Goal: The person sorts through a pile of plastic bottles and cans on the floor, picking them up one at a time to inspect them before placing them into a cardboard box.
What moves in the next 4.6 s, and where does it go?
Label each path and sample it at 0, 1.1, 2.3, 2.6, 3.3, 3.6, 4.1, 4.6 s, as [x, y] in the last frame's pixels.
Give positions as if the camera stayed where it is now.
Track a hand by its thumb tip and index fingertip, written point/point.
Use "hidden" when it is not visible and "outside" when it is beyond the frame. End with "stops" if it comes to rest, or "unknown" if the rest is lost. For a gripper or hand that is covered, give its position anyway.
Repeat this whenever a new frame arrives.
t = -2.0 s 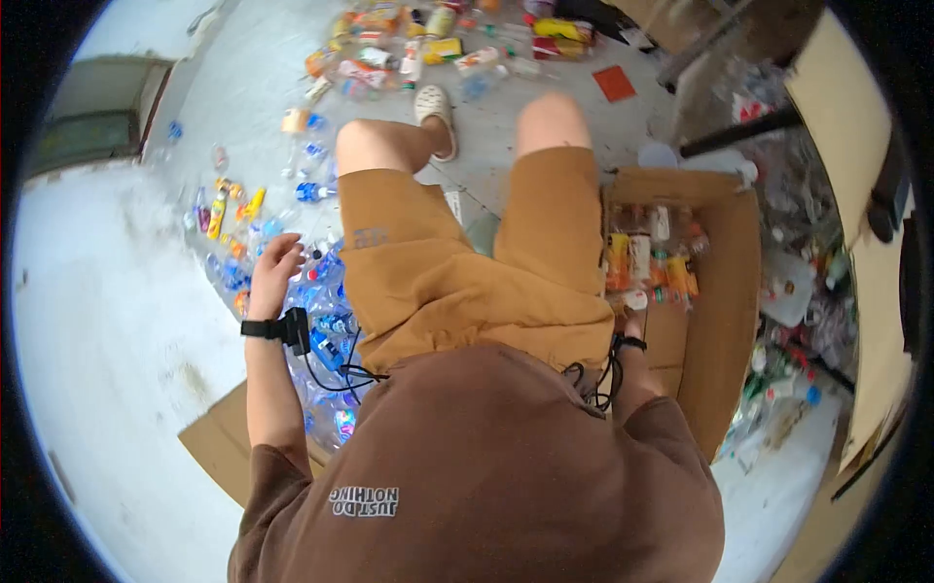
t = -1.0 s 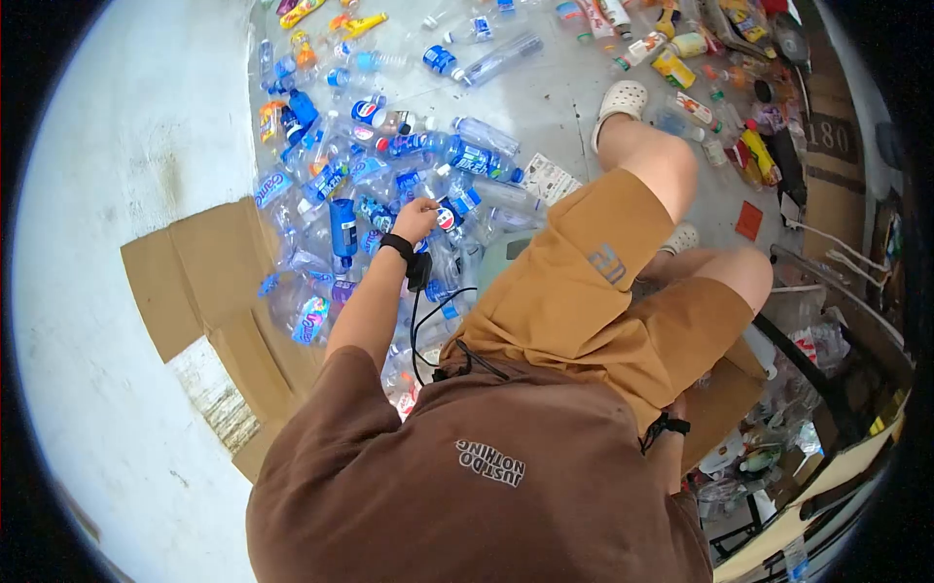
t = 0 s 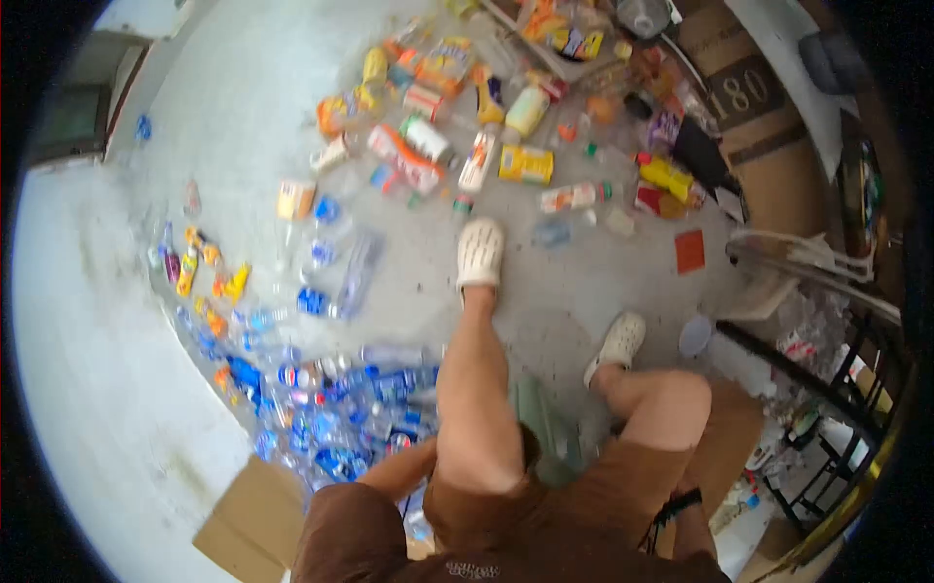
open cardboard box: [718, 445] [691, 456] [671, 457] [677, 447] [679, 417] stops
green plastic stool: [543, 427] [500, 367] stops
left hand: [499, 254]/[496, 235] [354, 402]/[359, 388] [345, 387]/[348, 364] [340, 380]/[344, 360] [324, 388]/[326, 369] [311, 391]/[312, 369] [453, 488]/[472, 440] [722, 269]/[732, 248]
right hand: [661, 457]/[665, 444] [633, 409]/[636, 399] [617, 519]/[601, 500] [618, 509]/[620, 501] [631, 492]/[625, 482] [624, 498]/[604, 493] [677, 491]/[677, 474] [737, 281]/[729, 269]

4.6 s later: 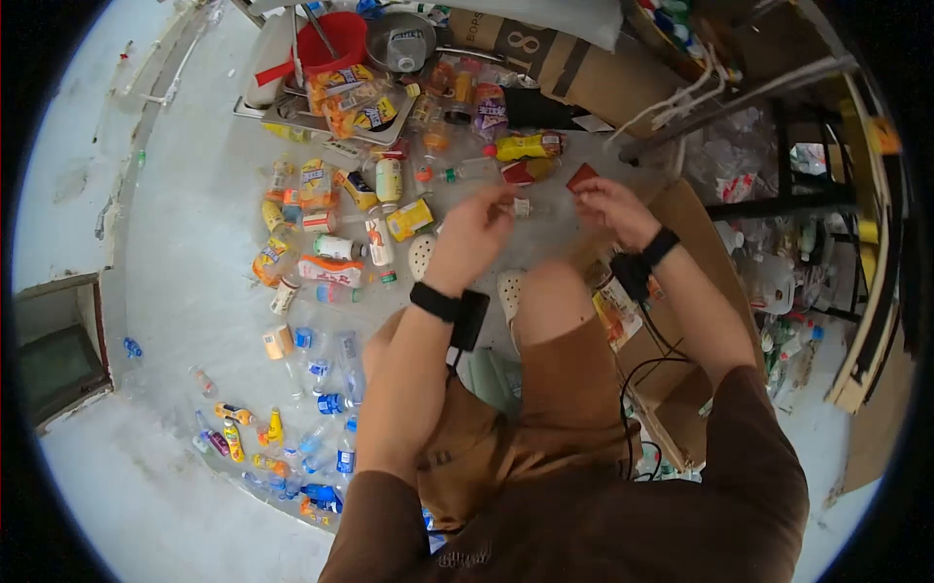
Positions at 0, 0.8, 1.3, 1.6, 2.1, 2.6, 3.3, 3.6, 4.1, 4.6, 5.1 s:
yellow bottle with orange cap: [525, 146] [529, 148] [686, 263] [678, 344] [642, 340] stops
large iced tea bottle with orange-yellow label: [362, 114] [362, 114] [362, 114] [362, 114] [362, 114] [362, 114] [351, 110] [352, 115] [657, 211] [699, 368] [655, 352]
left hand: [511, 217]/[515, 195] [488, 211]/[488, 190] [528, 229]/[531, 207] [529, 229]/[531, 210] [533, 225]/[534, 207] [528, 226]/[525, 203] [433, 191]/[429, 173] [426, 192]/[421, 171] [438, 213]/[444, 195] [367, 375]/[365, 348] [341, 491]/[341, 480]
right hand: [586, 196]/[578, 191] [561, 160]/[561, 135] [686, 315]/[706, 293] [665, 369]/[662, 368] [638, 352]/[648, 350] [657, 282]/[653, 277] [374, 109]/[370, 78] [381, 108]/[368, 80] [661, 256]/[683, 220] [692, 380]/[696, 380] [647, 365]/[653, 362]

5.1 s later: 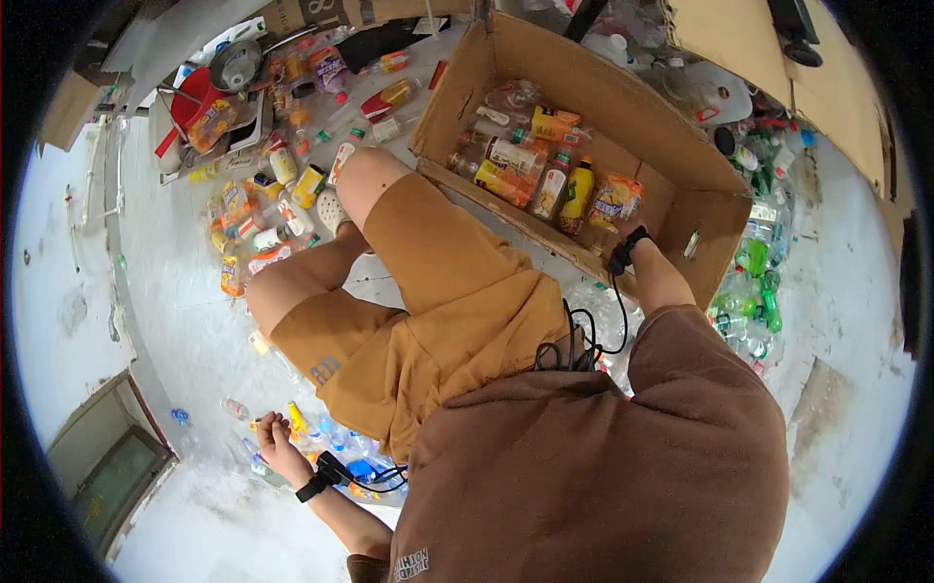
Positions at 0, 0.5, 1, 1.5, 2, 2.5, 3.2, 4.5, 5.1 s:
large iced tea bottle with orange-yellow label: [212, 124] [212, 124] [212, 124] [212, 124] [212, 124] [210, 122] [225, 118] [376, 151] [667, 181]
left hand: [273, 422]/[272, 412] [276, 395]/[275, 385] [249, 347]/[250, 335] [250, 193]/[253, 177] [269, 191]/[272, 196] [258, 178]/[264, 180] [249, 175]/[251, 174] [299, 200]/[282, 156] [279, 226]/[268, 196]
right hand: [609, 224]/[618, 220] [604, 230]/[606, 228] [599, 202]/[597, 201] [392, 106]/[390, 99] [198, 148]/[205, 144] [189, 149]/[203, 125] [214, 138]/[197, 118] [423, 198]/[429, 136] [684, 219]/[680, 216]

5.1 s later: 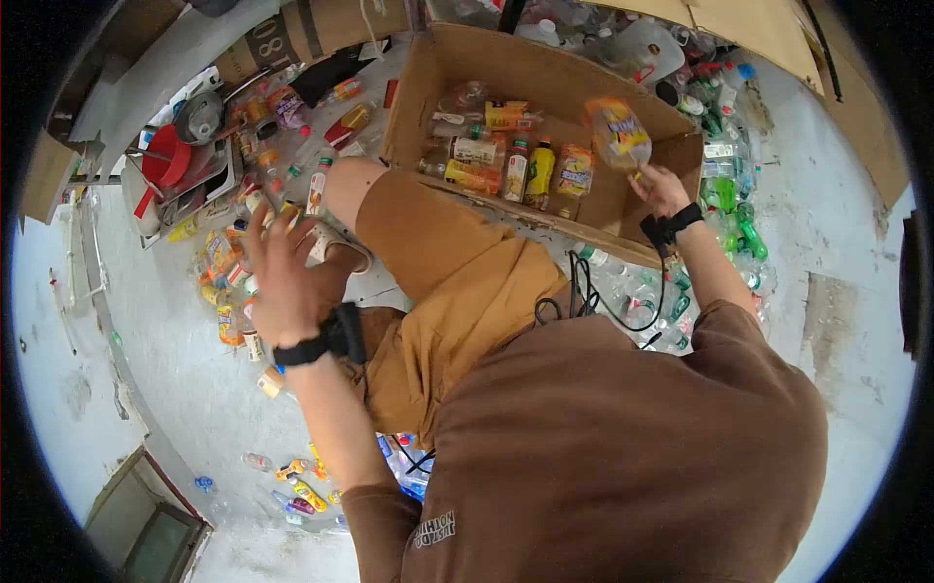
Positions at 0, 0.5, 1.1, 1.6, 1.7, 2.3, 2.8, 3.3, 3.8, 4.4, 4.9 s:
large iced tea bottle with orange-yellow label: [619, 136] [615, 185] [608, 191] [606, 192] hidden hidden hidden hidden hidden hidden hidden
large white bottle with orange stripe: [262, 301] [262, 301] [262, 301] [262, 301] [262, 301] [262, 301] [262, 301] [261, 303] [255, 295] [207, 296] [480, 128]
left hand: [282, 225]/[266, 205] [248, 413]/[240, 398] [267, 419]/[257, 407] [282, 437]/[270, 428] [286, 436]/[275, 428] [313, 380]/[311, 374] [310, 317]/[306, 318] [283, 288]/[279, 277] [276, 290]/[272, 280] [191, 374]/[175, 373] [235, 410]/[227, 384]
right hand: [641, 163]/[638, 163] [618, 212]/[620, 210] [600, 212]/[602, 217] [587, 197]/[586, 192] [580, 188]/[575, 184] [302, 192]/[296, 198] [274, 229]/[275, 234] [269, 230]/[269, 234] [273, 230]/[272, 234] [246, 220]/[247, 221] [555, 114]/[537, 115]

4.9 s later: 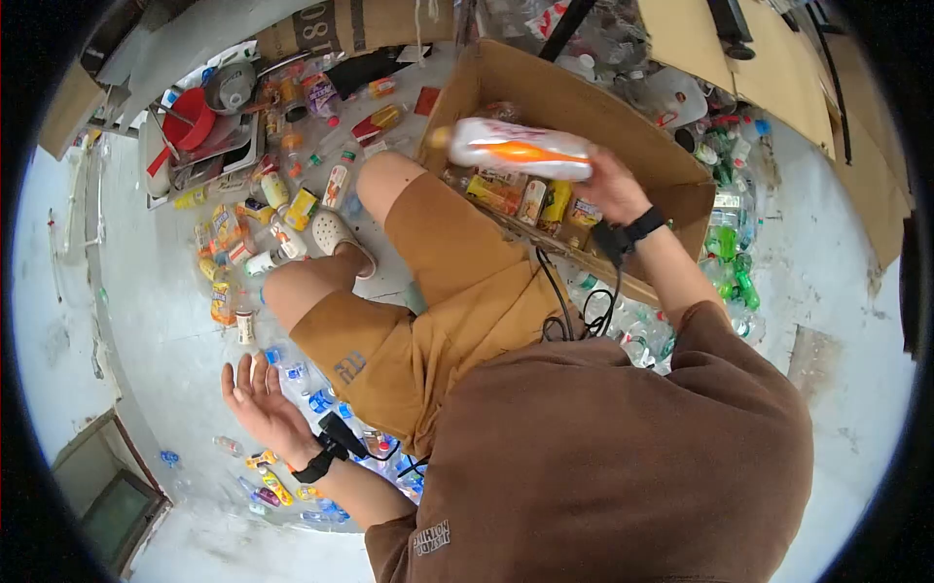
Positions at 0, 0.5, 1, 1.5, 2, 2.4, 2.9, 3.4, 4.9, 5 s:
large white bottle with orange stripe: [521, 150] [615, 171] [606, 179] stops
white-label bottle with orange figure and green neck band: [287, 239] [287, 239] [287, 239] [287, 239] [287, 239] [288, 241] [249, 245] [315, 268] [615, 257] [611, 255]
left hand: [236, 390]/[228, 363] [254, 411]/[247, 387] [261, 402]/[255, 388] [284, 363]/[281, 356] [305, 290]/[298, 289] [316, 262]/[311, 271] [268, 284]/[267, 287] [275, 353]/[245, 320] [288, 366]/[270, 345] [285, 370]/[269, 350]
right hand: [593, 149]/[574, 147] [662, 177]/[652, 184] [580, 176]/[567, 178] [328, 195]/[318, 199] [285, 204]/[282, 209] [281, 208]/[278, 213] [277, 205]/[278, 208] [363, 227]/[349, 199] [625, 247]/[626, 244] [613, 223]/[608, 222]

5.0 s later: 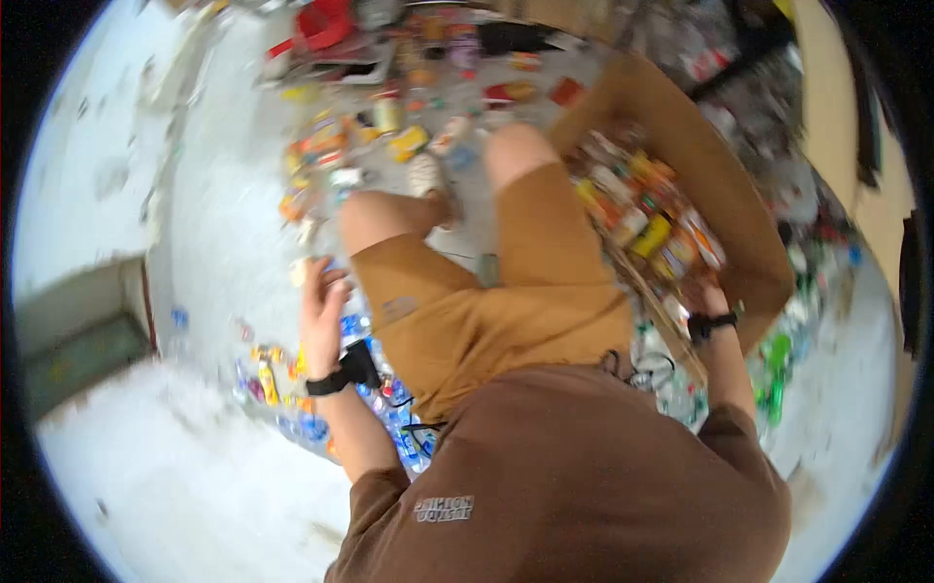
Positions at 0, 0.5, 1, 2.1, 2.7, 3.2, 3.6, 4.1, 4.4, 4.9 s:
small clear bottle with pale blue label: [465, 151] [465, 151] [465, 151] [465, 151] [465, 151] [465, 151] [465, 151] [465, 151] [469, 149] [440, 139]
left hand: [339, 285]/[331, 259] [294, 314]/[284, 296] [162, 542]/[121, 495] [161, 492]/[113, 459] [311, 398]/[298, 386] [307, 350]/[296, 335] [294, 231]/[285, 215] [376, 164]/[379, 154] [445, 167]/[462, 161] [416, 163]/[428, 150]
right hand: [692, 282]/[687, 279] [610, 196]/[601, 175] outside [429, 573]/[213, 515] [509, 218]/[497, 204] [526, 213]/[514, 201] [446, 142]/[438, 140] [451, 65]/[445, 66] stops

